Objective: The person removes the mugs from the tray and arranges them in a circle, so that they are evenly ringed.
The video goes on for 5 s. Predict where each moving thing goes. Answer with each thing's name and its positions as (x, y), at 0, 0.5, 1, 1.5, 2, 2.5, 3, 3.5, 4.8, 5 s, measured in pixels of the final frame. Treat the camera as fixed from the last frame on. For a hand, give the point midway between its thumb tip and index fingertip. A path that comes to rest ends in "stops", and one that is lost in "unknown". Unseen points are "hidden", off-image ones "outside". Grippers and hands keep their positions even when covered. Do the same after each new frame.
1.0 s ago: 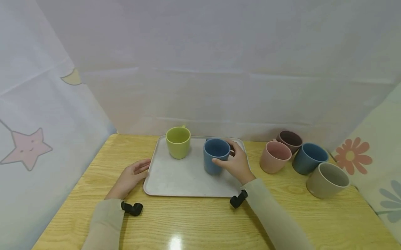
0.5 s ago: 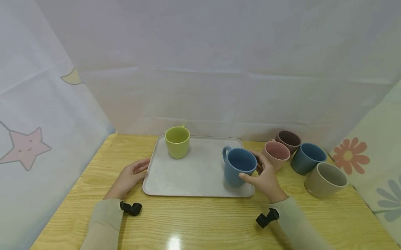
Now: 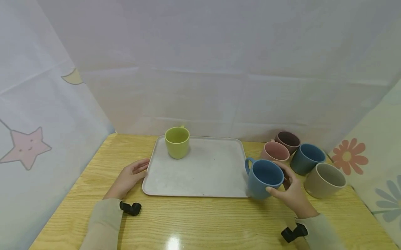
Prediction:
right hand: (264, 174) (272, 178) (271, 178) (272, 177) (275, 178) (283, 165) (235, 157) (195, 148) (173, 138) (174, 139)

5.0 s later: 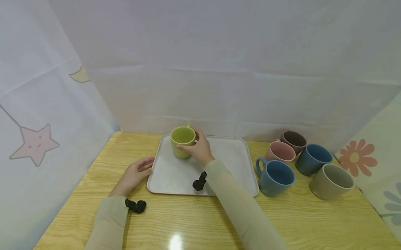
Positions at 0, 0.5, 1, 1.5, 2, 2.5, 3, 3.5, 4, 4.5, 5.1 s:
yellow-green mug: (183, 142) (187, 148) (196, 158) (208, 164) (238, 167) (282, 173) (315, 185) (318, 192) (311, 194) stops
right hand: (179, 137) (182, 144) (191, 153) (204, 160) (236, 165) (284, 167) (317, 178) (320, 190) (314, 191) (312, 189) (312, 187)

